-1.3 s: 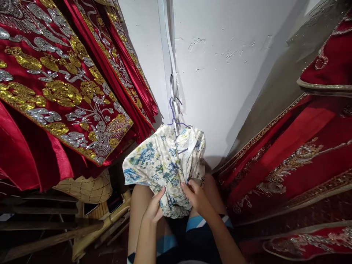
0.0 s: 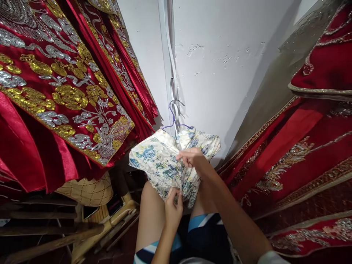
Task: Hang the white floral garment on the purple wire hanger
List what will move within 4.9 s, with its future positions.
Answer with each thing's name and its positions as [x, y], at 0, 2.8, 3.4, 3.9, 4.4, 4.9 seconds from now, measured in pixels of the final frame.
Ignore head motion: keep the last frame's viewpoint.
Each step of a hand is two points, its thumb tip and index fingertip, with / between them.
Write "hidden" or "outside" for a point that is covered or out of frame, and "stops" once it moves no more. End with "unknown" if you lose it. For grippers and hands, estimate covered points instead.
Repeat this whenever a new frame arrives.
white floral garment: [174, 164] [192, 184] [173, 178] [181, 177] [187, 169] [180, 168]
left hand: [181, 192]/[182, 198] [168, 190]/[161, 195] [139, 169]/[140, 173] [156, 138]/[157, 135] [146, 132]/[148, 131] [147, 138]/[148, 135]
right hand: [177, 154]/[177, 162] [206, 155]/[214, 155] [189, 147]/[196, 151] [199, 151]/[202, 135] [215, 139]/[211, 139] unknown

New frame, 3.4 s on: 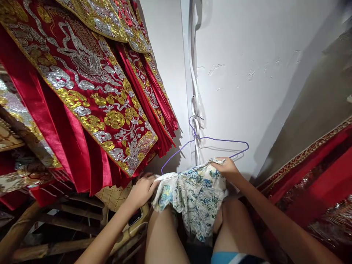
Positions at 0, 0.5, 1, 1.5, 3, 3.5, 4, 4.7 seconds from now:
white floral garment: [194, 197] [203, 197] [210, 190] [202, 187] [199, 189] [187, 190] [190, 186] [200, 180]
left hand: [160, 182]/[160, 186] [177, 153]/[179, 150] [168, 146]/[170, 145] [169, 152]/[170, 149] [180, 191]/[175, 182] [197, 212]/[194, 200] [194, 210]/[190, 199] [204, 220]/[207, 228]
right hand: [211, 163]/[219, 169] [223, 169]/[227, 152] [243, 158]/[238, 157] unknown

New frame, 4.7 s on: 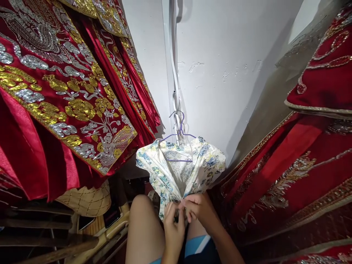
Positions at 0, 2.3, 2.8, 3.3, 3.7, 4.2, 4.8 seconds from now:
white floral garment: [179, 173] [199, 173] [208, 181] [190, 221] [177, 195] [174, 184] [173, 188]
purple wire hanger: [178, 144] [178, 144] [178, 144] [178, 144] [178, 144] [178, 144] [186, 146]
left hand: [182, 208]/[184, 215] [181, 190]/[182, 197] [199, 194]/[202, 200] [184, 196]/[190, 196] [148, 189]/[148, 188] [142, 161]/[140, 169] [154, 147]/[159, 142]
right hand: [181, 199]/[178, 210] [197, 180]/[191, 183] [204, 178]/[197, 183] [184, 210]/[182, 207] [194, 163]/[188, 154] [198, 162]/[195, 162] [197, 170]/[188, 162]

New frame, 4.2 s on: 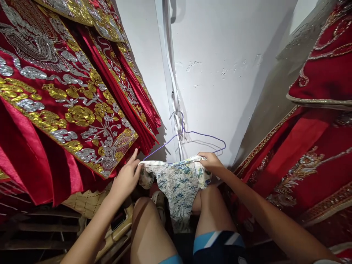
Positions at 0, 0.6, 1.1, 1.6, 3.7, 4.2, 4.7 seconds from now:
white floral garment: [177, 185] [176, 190] [191, 178] [189, 179] [170, 185] [169, 183] [164, 182]
purple wire hanger: [183, 144] [186, 147] [182, 147] [183, 146] [180, 146] [178, 148] [176, 147]
left hand: [144, 163]/[143, 172] [155, 148]/[160, 143] [152, 144]/[151, 141] [153, 150]/[153, 149] unknown
right hand: [200, 162]/[197, 162] [199, 170]/[190, 162] [215, 152]/[215, 158] [216, 152]/[208, 152] [188, 195]/[194, 203] [185, 188]/[187, 198] [188, 190]/[192, 198]

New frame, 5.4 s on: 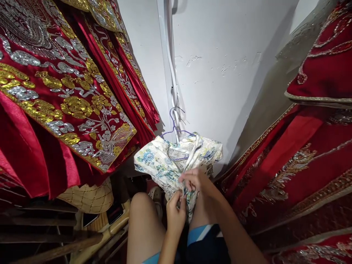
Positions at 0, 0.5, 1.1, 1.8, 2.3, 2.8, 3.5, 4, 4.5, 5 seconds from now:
white floral garment: [175, 166] [176, 162] [175, 167] [188, 180] [185, 216] [170, 187] [174, 182] [185, 171] [180, 173] [181, 168]
purple wire hanger: [177, 143] [177, 143] [177, 143] [177, 143] [177, 143] [177, 143] [184, 139] [179, 139] [178, 140] [175, 135]
left hand: [185, 196]/[185, 204] [180, 175]/[176, 166] [124, 150]/[125, 154] [169, 188]/[173, 196] [174, 192]/[178, 197] unknown
right hand: [181, 174]/[180, 183] [181, 148]/[179, 155] [180, 170]/[181, 178] unknown

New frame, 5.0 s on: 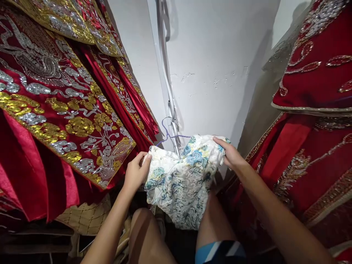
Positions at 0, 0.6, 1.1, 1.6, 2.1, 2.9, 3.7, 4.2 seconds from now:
white floral garment: [183, 179] [150, 226] [181, 186] [175, 182] [172, 182] [179, 181] [180, 177] [188, 183]
purple wire hanger: [174, 147] [134, 213] [178, 150] [177, 154] [177, 153] stops
left hand: [151, 155]/[151, 158] [147, 160]/[157, 178] [150, 188]/[165, 192] [179, 205]/[173, 195] [178, 207]/[173, 199] [194, 215]/[199, 217] [144, 151]/[147, 152] [159, 190]/[159, 192]
right hand: [212, 137]/[208, 137] [183, 185]/[177, 170] [217, 158]/[213, 160] [216, 186]/[214, 188] [186, 199]/[190, 213] [189, 157]/[189, 164] [184, 176]/[186, 186] [197, 202]/[204, 217]

